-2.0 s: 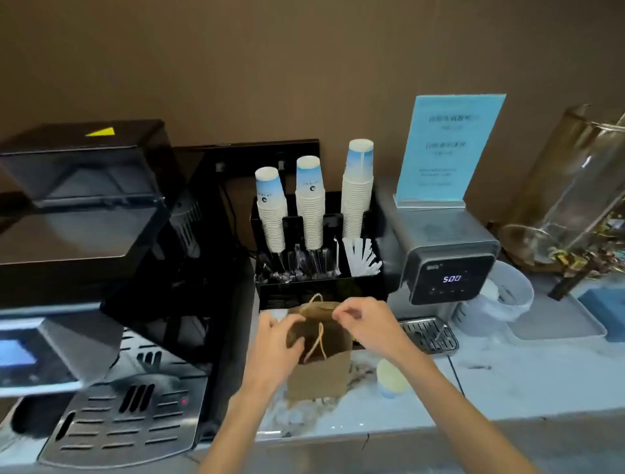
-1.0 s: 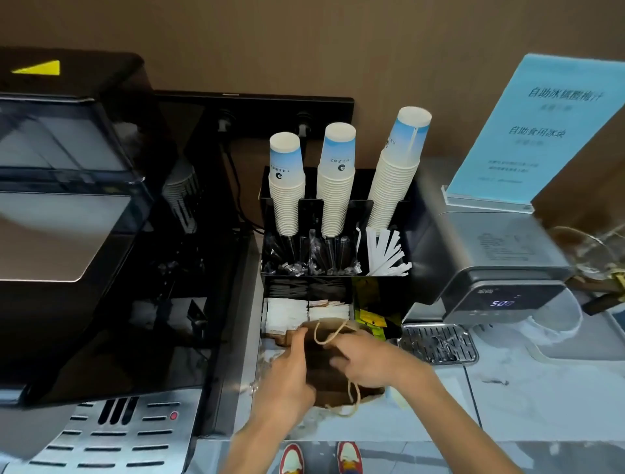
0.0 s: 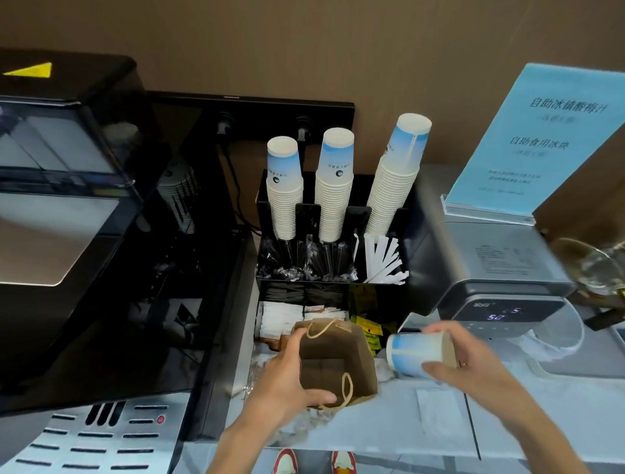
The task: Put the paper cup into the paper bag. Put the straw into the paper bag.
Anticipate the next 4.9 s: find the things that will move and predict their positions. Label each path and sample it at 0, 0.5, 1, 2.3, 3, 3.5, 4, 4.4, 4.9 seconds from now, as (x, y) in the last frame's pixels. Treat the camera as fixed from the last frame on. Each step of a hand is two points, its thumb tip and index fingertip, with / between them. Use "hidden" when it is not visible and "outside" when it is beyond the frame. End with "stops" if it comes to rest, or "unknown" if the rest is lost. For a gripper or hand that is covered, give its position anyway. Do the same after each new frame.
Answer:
blue and white paper cup: (421, 354) (352, 370) hidden (320, 373) stops
thin black straw: (472, 421) (472, 421) (472, 421) (472, 421) (471, 419) (487, 418) (461, 354) hidden hidden
left hand: (337, 394)/(304, 321) (338, 403)/(308, 327) (343, 407)/(314, 323) (338, 399)/(307, 322) (340, 401)/(307, 322) (341, 401)/(307, 320) (340, 403)/(303, 323) stops
right hand: (425, 372)/(421, 338) (367, 385)/(334, 367) (334, 388)/(327, 363) (443, 373)/(441, 382) (472, 402)/(474, 414) (505, 443)/(512, 437) (438, 369)/(425, 367) (334, 372)/(339, 378) (329, 393)/(325, 380)

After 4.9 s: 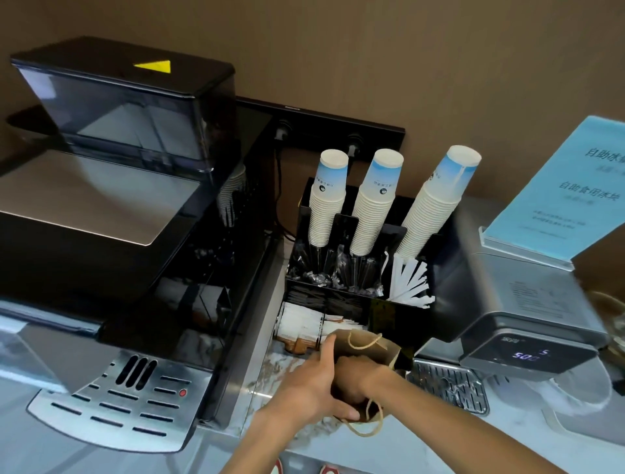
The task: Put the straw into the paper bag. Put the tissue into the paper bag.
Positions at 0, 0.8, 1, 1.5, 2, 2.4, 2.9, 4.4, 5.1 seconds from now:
brown paper bag: (361, 375) (361, 390) (359, 379) (361, 377) (360, 377) (361, 377) (360, 377) (366, 378) (370, 379)
white folded tissue: (447, 446) (447, 446) (447, 446) (448, 442) (438, 428) (432, 426) (442, 386) hidden hidden
right hand: (342, 401)/(339, 388) (359, 379)/(340, 370) (439, 374)/(435, 387) (451, 427)/(472, 439) (451, 432)/(459, 424) (434, 428)/(425, 425) (434, 375)/(430, 362) (348, 374)/(347, 367) (358, 377)/(352, 367)

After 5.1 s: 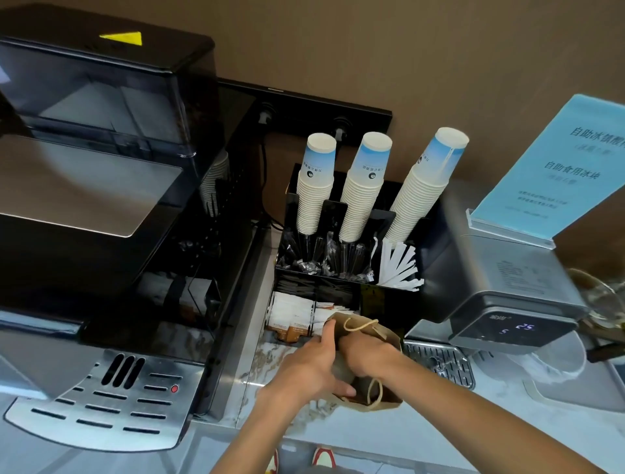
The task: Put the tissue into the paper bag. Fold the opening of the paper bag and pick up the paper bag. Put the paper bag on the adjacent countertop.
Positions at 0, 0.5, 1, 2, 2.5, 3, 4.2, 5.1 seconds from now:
brown paper bag: (364, 363) (370, 362) (363, 369) (352, 387) (350, 389) (354, 379) (500, 181) outside
left hand: (353, 390)/(333, 314) (313, 387)/(307, 333) (331, 386)/(346, 370) (349, 384)/(362, 353) (332, 379)/(332, 385) (335, 363)/(311, 372) (457, 124)/(399, 129) outside
right hand: (353, 362)/(345, 352) (451, 376)/(434, 370) (376, 396)/(374, 371) (346, 389)/(344, 361) (364, 389)/(371, 386) (379, 370)/(387, 377) (570, 136)/(563, 157) outside

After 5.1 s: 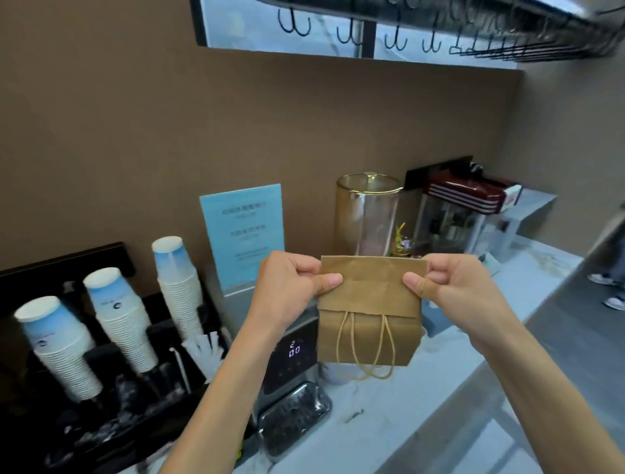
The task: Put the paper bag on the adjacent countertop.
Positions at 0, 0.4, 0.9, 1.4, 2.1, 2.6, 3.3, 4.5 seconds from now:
brown paper bag: (371, 311) (512, 308) (554, 275) (547, 244) (545, 238) (547, 245) (538, 265) (535, 264)
left hand: (342, 278)/(312, 298) (480, 279)/(451, 294) (524, 256)/(517, 265) (523, 235)/(526, 236) (528, 239)/(531, 239) (537, 245)/(535, 249) (525, 260)/(522, 264) (524, 257)/(514, 264)
right hand: (404, 275)/(401, 281) (536, 278)/(555, 292) (574, 254)/(579, 260) (560, 228)/(559, 230) (546, 229)/(552, 230) (547, 238)/(553, 235) (533, 255)/(530, 261) (534, 249)/(534, 255)

